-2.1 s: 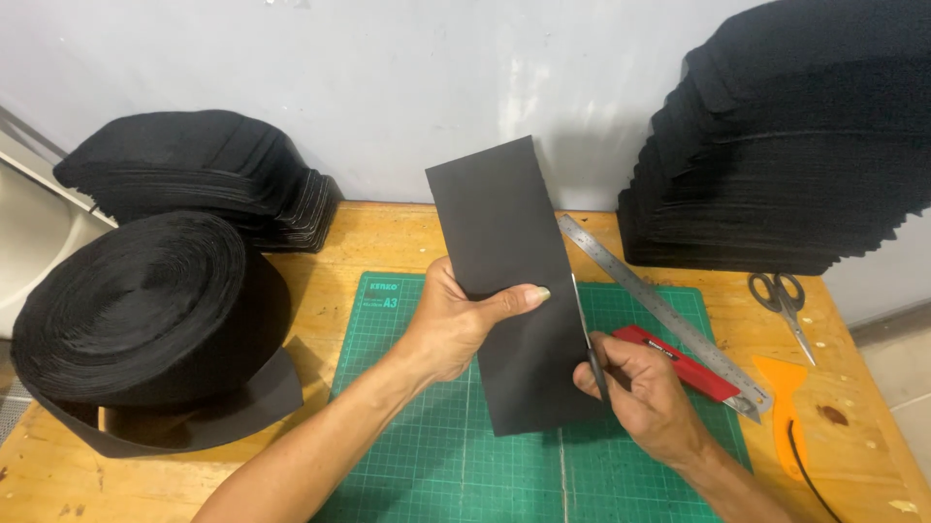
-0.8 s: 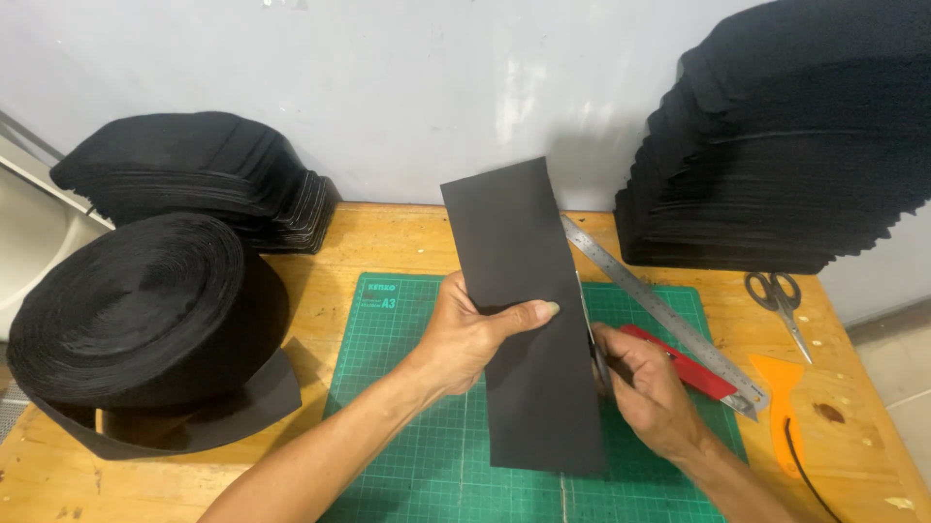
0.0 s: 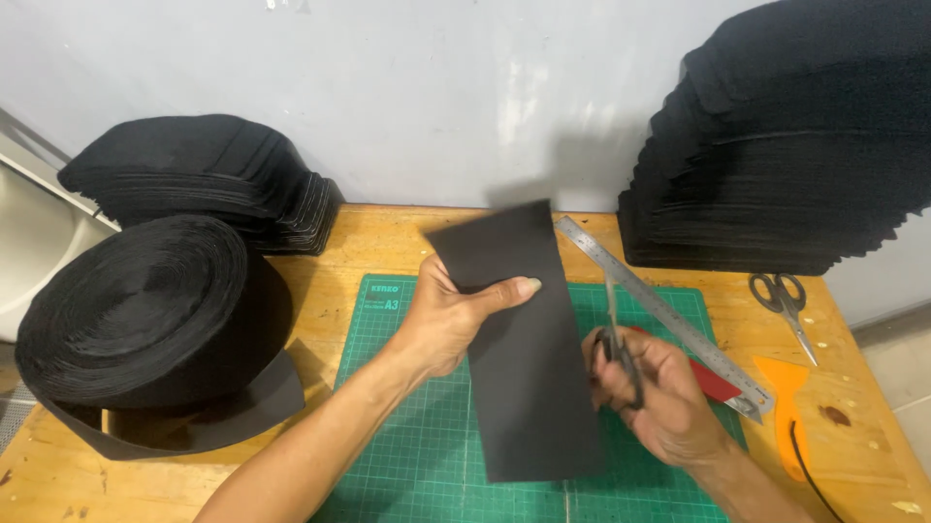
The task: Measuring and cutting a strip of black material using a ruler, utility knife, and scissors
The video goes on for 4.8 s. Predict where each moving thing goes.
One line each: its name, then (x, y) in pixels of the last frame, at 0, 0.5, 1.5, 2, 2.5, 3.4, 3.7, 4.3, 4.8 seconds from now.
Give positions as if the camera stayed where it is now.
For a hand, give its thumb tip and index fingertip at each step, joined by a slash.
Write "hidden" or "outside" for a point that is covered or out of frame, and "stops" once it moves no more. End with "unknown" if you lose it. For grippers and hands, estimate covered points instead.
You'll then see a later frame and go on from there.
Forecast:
black rectangular strip of material: (522, 341) (521, 322) (535, 334) (535, 329) (518, 335) (532, 346) (546, 361) stops
black-handled scissors: (615, 341) (592, 345) (599, 344) (609, 334) (611, 339) (615, 323) (590, 338) stops
left hand: (535, 287)/(521, 274) (540, 290)/(528, 281) (554, 309)/(540, 298) (548, 300)/(536, 287) (531, 283)/(512, 269) (545, 296)/(529, 284) (539, 284)/(522, 276) (542, 289)/(527, 276) (550, 301)/(538, 284)
right hand: (601, 371)/(601, 370) (582, 368)/(587, 381) (588, 358)/(568, 366) (593, 369)/(588, 358) (606, 360)/(591, 372) (598, 356)/(575, 351) (583, 373)/(557, 370) (581, 363)/(578, 383) (585, 365)/(567, 373)

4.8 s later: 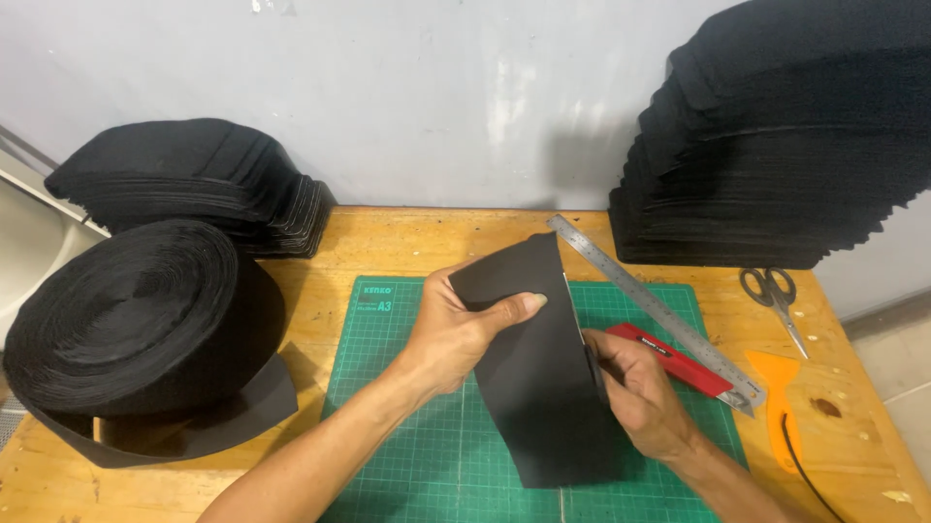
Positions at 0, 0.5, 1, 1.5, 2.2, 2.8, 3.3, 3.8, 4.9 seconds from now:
black rectangular strip of material: (535, 362) (530, 368) (536, 373) (519, 395) (519, 383) (519, 385) (519, 390) stops
right hand: (576, 364)/(558, 372) (577, 365)/(581, 383) (584, 366)/(582, 385) (571, 397)/(572, 375) (568, 370)/(577, 386) (571, 374)/(573, 383) (572, 371)/(573, 390) (575, 370)/(571, 386) (560, 368)/(558, 386)

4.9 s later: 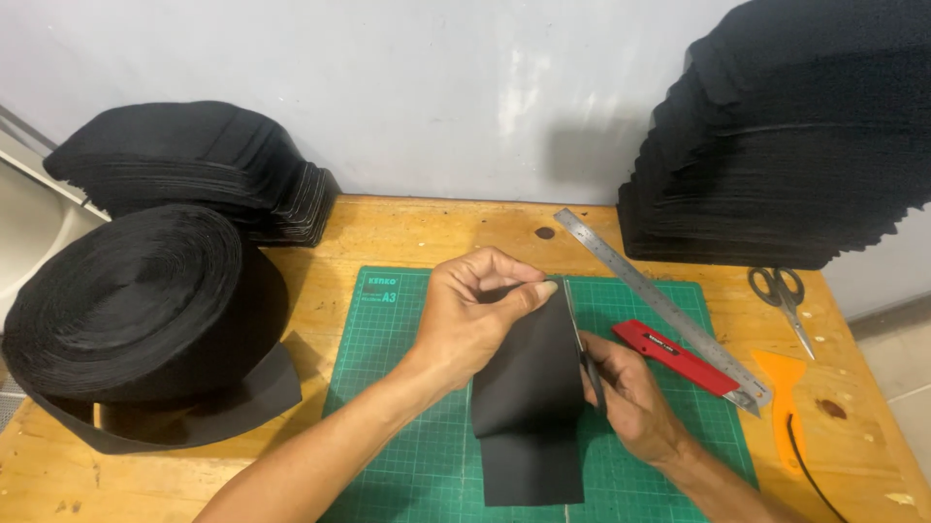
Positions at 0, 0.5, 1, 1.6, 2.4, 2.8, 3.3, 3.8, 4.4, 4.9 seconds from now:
black rectangular strip of material: (527, 389) (528, 393) (528, 394) (531, 395) (526, 399) (525, 394) (556, 380) (552, 373) (555, 354) (553, 368)
black-handled scissors: (583, 350) (579, 349) (579, 350) (582, 352) (581, 349) (606, 323) (644, 294) (665, 286) (620, 301) (669, 276)
left hand: (550, 287)/(538, 284) (551, 288)/(538, 295) (550, 289)/(536, 296) (555, 298)/(541, 306) (554, 294)/(539, 297) (545, 298)/(531, 242) (548, 303)/(549, 271) (539, 283)/(556, 262) (493, 256)/(546, 268) (562, 312)/(563, 304)
right hand: (571, 364)/(567, 382) (570, 365)/(565, 383) (566, 365)/(553, 380) (570, 366)/(548, 372) (570, 360)/(569, 382) (582, 351)/(583, 343) (613, 331)/(615, 326) (630, 315)/(622, 282) (596, 339)/(628, 298) (633, 304)/(674, 277)

